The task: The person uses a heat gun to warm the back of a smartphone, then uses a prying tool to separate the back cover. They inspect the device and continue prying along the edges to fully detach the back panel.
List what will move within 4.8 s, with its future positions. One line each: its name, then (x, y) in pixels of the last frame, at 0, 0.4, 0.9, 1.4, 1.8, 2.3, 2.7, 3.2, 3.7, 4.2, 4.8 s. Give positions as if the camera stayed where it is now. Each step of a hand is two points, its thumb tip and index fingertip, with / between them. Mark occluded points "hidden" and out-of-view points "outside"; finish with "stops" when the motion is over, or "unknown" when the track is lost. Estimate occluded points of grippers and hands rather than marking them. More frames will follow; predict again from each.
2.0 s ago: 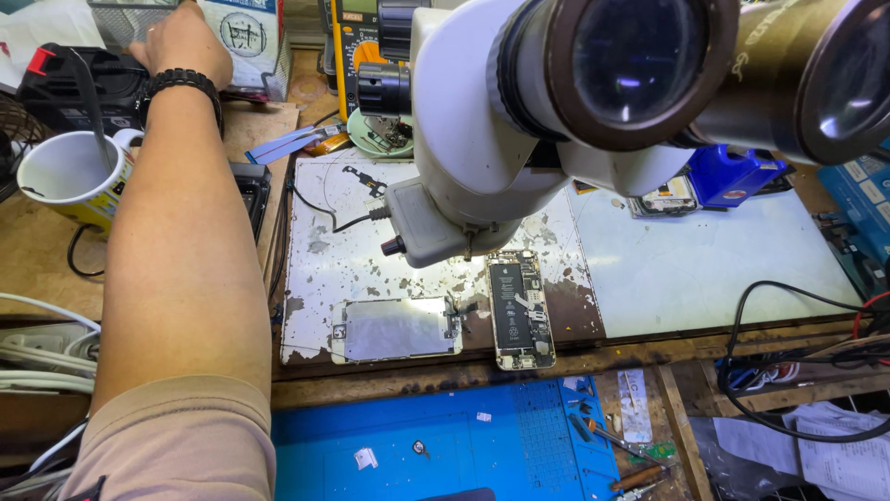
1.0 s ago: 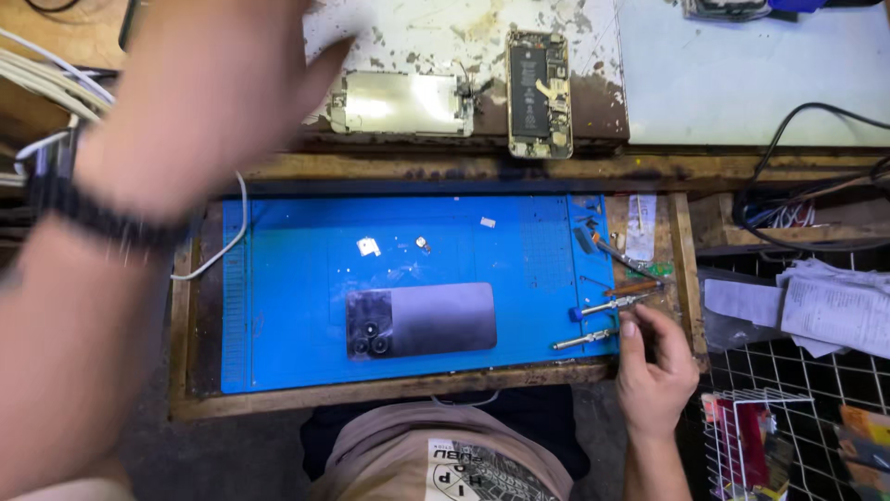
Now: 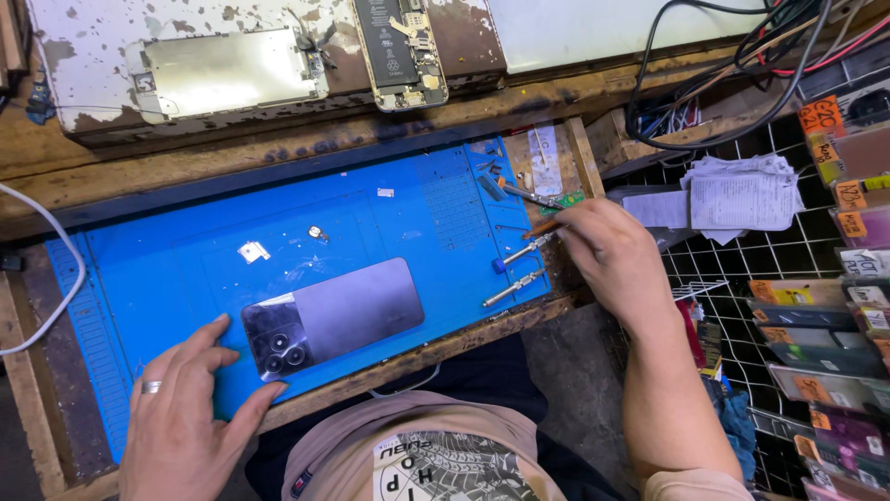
brown-handled prying knife: (547, 227) (542, 233) (535, 241) (475, 275) (472, 277) (472, 280) (471, 279) (471, 274) (465, 275) (464, 276) (477, 264)
blue-capped screwdriver: (524, 252) (533, 260) (523, 247) (508, 226) stops
left hand: (276, 391)/(226, 357) (270, 390)/(223, 358) (275, 385)/(228, 345) (266, 379)/(221, 333) (265, 378)/(218, 303) (266, 380)/(219, 308) (268, 378)/(224, 334) (267, 377)/(224, 339) (271, 380)/(226, 341) (271, 381)/(228, 343) (262, 379)/(217, 315)
right hand: (563, 237)/(560, 218) (554, 252)/(547, 231) (521, 260)/(513, 239) (422, 272)/(421, 260) (421, 277)/(416, 265) (421, 278)/(414, 267) (422, 279)/(415, 268) (422, 276)/(416, 266) (421, 279)/(416, 271) (420, 280)/(416, 273) (424, 275)/(420, 263)

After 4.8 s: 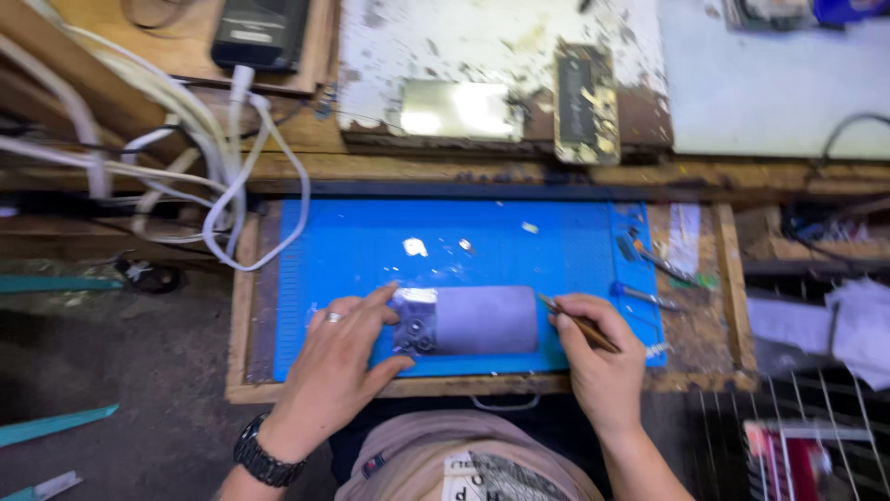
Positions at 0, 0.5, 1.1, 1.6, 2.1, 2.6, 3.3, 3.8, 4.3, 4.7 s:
brown-handled prying knife: (581, 324) (587, 318) (587, 318) (578, 324) (593, 330) (582, 325) (583, 323) (582, 320) (535, 326) (483, 295)
left hand: (408, 363)/(392, 298) (409, 358)/(386, 298) (418, 362)/(398, 293) (421, 361)/(399, 292) (418, 367)/(398, 299) (417, 361)/(394, 296) (418, 358)/(393, 298) (413, 359)/(394, 293) (409, 363)/(391, 322) (401, 361)/(385, 322)
right hand: (563, 317)/(561, 305) (562, 305)/(564, 292) (569, 310)/(569, 296) (554, 314)/(553, 296) (567, 322)/(566, 308) (555, 317)/(552, 305) (555, 314)/(551, 305) (555, 315)/(551, 303) (516, 327)/(508, 312) (464, 306)/(454, 293)

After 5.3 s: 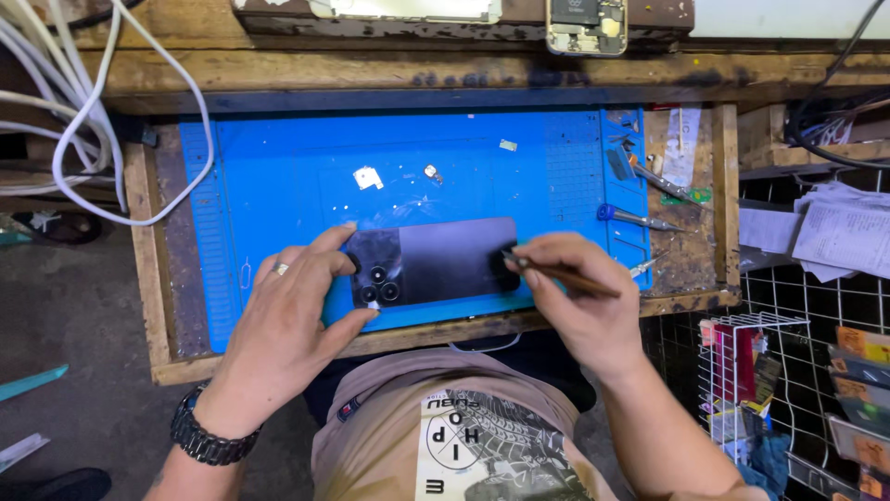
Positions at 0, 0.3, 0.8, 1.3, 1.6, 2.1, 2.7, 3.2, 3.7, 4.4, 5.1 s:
brown-handled prying knife: (565, 276) (581, 324) (561, 350) (581, 253) (576, 252) (576, 248) (575, 249) (575, 247) (569, 254) (572, 249) (575, 245)
left hand: (371, 317)/(346, 245) (379, 324)/(363, 256) (400, 333)/(378, 258) (393, 327)/(373, 262) (389, 323)/(369, 260) (390, 319)/(369, 257) stops
right hand: (530, 274)/(528, 260) (550, 310)/(560, 303) (538, 329)/(552, 323) (552, 249)/(557, 240) (544, 248)/(549, 239) (545, 243)/(548, 235) (544, 244)/(545, 237) (543, 242)/(545, 236) (539, 245)/(540, 241) (540, 242)/(542, 238) (543, 238)/(545, 235)

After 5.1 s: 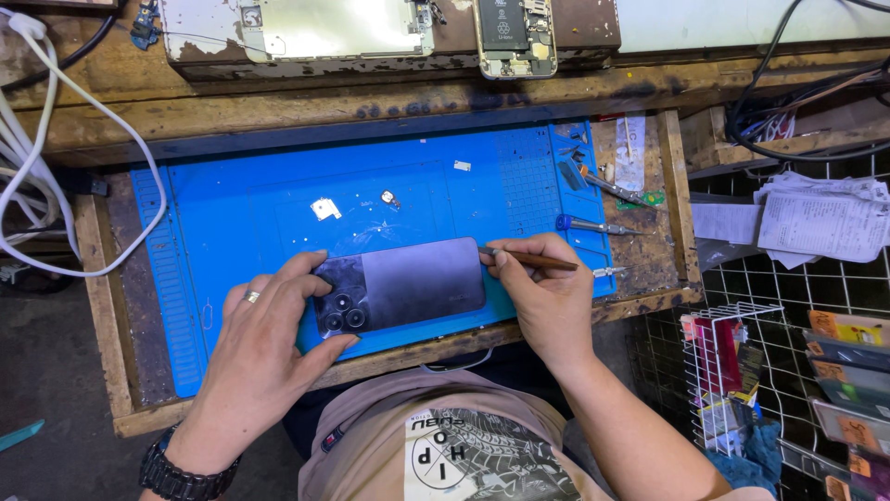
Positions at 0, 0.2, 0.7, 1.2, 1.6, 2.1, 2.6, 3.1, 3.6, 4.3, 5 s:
purple smartphone: (398, 287) (398, 287) (398, 287) (398, 287) (398, 287) (398, 287) (398, 287) (411, 297) (406, 301) (411, 303) (379, 316)
brown-handled prying knife: (531, 259) (532, 259) (532, 257) (532, 258) (535, 254) (534, 261) (542, 252) (545, 285) (444, 303) (513, 284) (691, 243)
left hand: (351, 345)/(321, 291) (349, 344)/(319, 289) (348, 340)/(319, 286) (347, 339)/(316, 287) (348, 337)/(317, 285) (350, 343)/(317, 289) (351, 342)/(322, 288) (350, 341)/(333, 320) (334, 353)/(338, 334) (339, 349)/(318, 325) (321, 340)/(310, 321)
right hand: (500, 255)/(501, 251) (499, 256)/(501, 252) (499, 254)/(499, 248) (500, 255)/(501, 250) (502, 253)/(504, 249) (502, 259)/(501, 255) (511, 250)/(508, 241) (507, 277)/(508, 263) (454, 333)/(449, 321) (480, 309)/(478, 284) (668, 249)/(662, 223)

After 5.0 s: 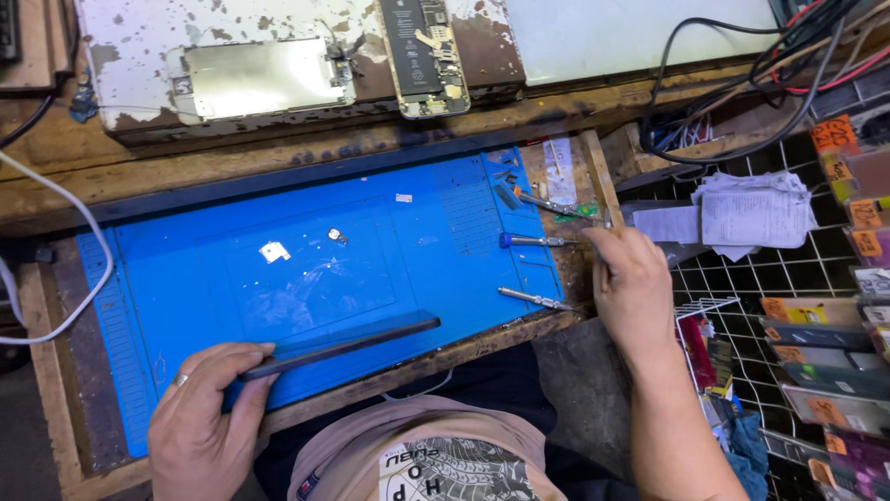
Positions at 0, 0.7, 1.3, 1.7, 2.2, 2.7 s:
purple smartphone: (341, 347) (341, 327) (337, 316) stops
silver screwdriver: (535, 298) (532, 292) (505, 236) (502, 229) stops
left hand: (271, 372)/(257, 354) (267, 358)/(253, 340) (260, 349)/(244, 326) (266, 348)/(252, 326) (272, 346)/(259, 327) (279, 344)/(269, 326)
right hand: (593, 251)/(583, 229) (537, 300)/(536, 270) (506, 260)/(508, 234) (506, 245)/(511, 220) (513, 189)/(519, 174) (524, 191)/(531, 176)

